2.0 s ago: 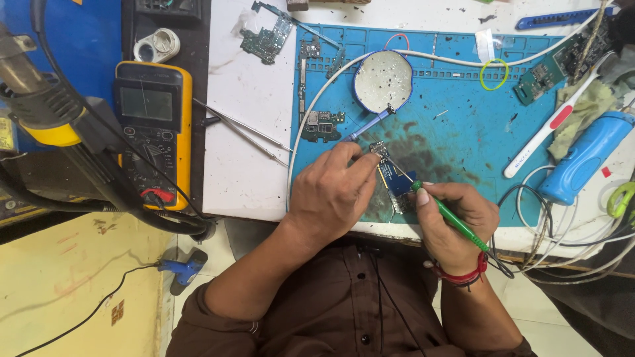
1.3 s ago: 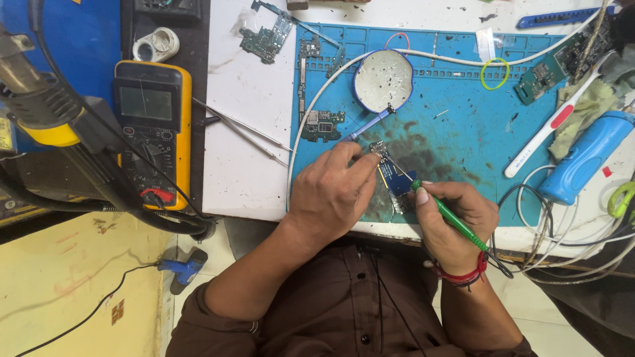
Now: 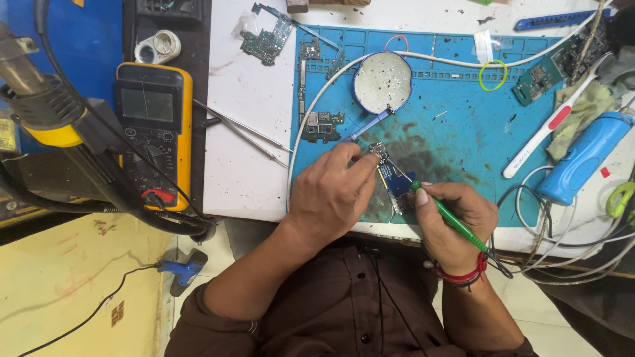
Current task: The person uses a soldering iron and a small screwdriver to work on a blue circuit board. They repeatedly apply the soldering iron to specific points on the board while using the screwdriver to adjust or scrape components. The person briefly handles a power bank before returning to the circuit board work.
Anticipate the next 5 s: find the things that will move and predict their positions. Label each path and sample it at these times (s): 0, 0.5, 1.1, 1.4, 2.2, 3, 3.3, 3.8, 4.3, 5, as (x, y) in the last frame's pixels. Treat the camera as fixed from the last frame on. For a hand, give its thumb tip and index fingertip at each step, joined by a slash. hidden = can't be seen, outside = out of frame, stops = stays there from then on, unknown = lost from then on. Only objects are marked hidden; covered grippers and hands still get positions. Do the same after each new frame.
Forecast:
green soldering iron: (440, 206) (440, 205) (440, 207) (442, 210) (446, 210) (453, 209) (437, 206) (526, 200) (440, 208) (440, 203)
blue circuit board: (394, 180) (393, 179) (394, 180) (394, 181) (394, 181) (394, 181) (393, 182) (374, 179) (362, 165) (364, 162)
left hand: (372, 174)/(374, 156) (372, 173)/(375, 156) (370, 172)/(373, 155) (370, 172)/(373, 155) (370, 173)/(373, 156) (370, 174)/(373, 157) (371, 172)/(370, 155) (384, 200)/(377, 150) (376, 191)/(375, 161) (374, 190)/(376, 160)
right hand: (423, 191)/(426, 187) (424, 191)/(426, 186) (427, 191)/(428, 186) (427, 192)/(431, 189) (430, 193)/(433, 188) (441, 189)/(440, 180) (411, 206)/(428, 178) (525, 214)/(528, 178) (427, 195)/(435, 188) (423, 192)/(433, 186)

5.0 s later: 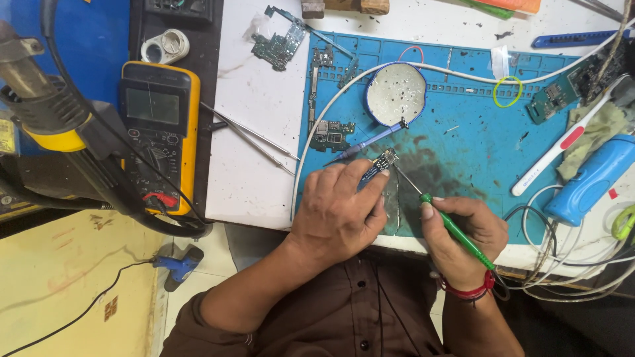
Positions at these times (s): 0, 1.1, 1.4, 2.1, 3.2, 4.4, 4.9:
green soldering iron: (444, 218) (447, 216) (447, 215) (464, 216) (452, 224) stops
blue circuit board: (371, 174) (371, 173) (370, 173) (394, 170) (361, 152) stops
right hand: (428, 206)/(439, 200) (433, 202)/(443, 196) (432, 201)/(441, 195) (449, 200)/(458, 193) (438, 210)/(446, 209) stops

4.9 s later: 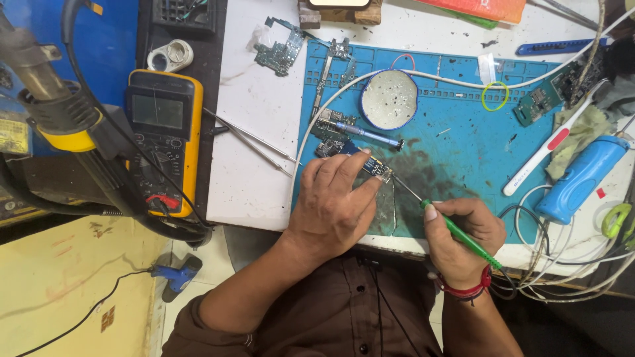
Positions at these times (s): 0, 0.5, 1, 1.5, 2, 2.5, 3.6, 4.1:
green soldering iron: (444, 220) (429, 200) (414, 212) (427, 224) (413, 208) (482, 202) (467, 201) (462, 197)
blue circuit board: (356, 154) (354, 158) (362, 179) (380, 182) (373, 166) (376, 162) stops
small blue screwdriver: (363, 132) (363, 132) (363, 132) (348, 132) (321, 133) (340, 90) (349, 94) (331, 96)
dark green L-shaped circuit board with long silver strip: (323, 102) (323, 102) (319, 114) (314, 91) (314, 110) (324, 106) stops
left hand: (373, 199)/(376, 178) (364, 193)/(366, 175) (339, 167)/(342, 147) (332, 138)/(324, 133) (288, 150)/(305, 123) (358, 107)/(356, 85) (371, 106)/(370, 97) (356, 103)/(353, 96)
right hand: (431, 208)/(438, 207) (396, 197)/(414, 173) (386, 205)/(399, 196) (394, 214)/(414, 209) (382, 200)/(399, 189) (487, 238)/(496, 180) (466, 226)/(477, 184) (453, 207)/(474, 182)

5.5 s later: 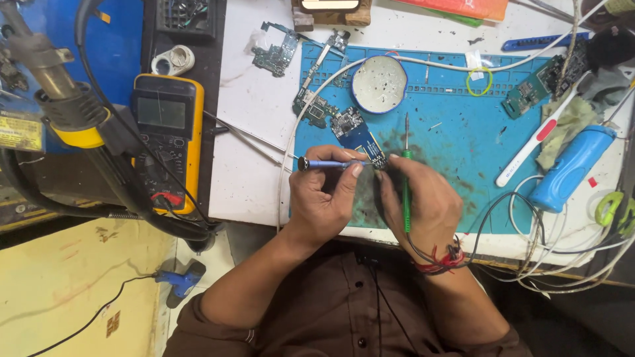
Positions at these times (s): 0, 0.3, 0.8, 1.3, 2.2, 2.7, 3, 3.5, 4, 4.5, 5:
green soldering iron: (407, 178) (425, 191) (432, 225) (428, 226) (428, 226) stops
small blue screwdriver: (331, 164) (339, 166) (354, 170) stops
left hand: (356, 168)/(348, 155) (363, 171)/(359, 163) (374, 176)/(365, 165) (374, 177)/(365, 165) (374, 174)/(360, 147) (373, 175)/(335, 144) (373, 174)/(336, 141) (372, 173)/(338, 139) (373, 174)/(336, 145) stops
right hand: (383, 177)/(395, 159) (413, 193)/(424, 160) (418, 213)/(427, 206) (412, 213)/(421, 210) (412, 214)/(420, 211) (413, 213)/(420, 210) (410, 214)/(418, 212) stops

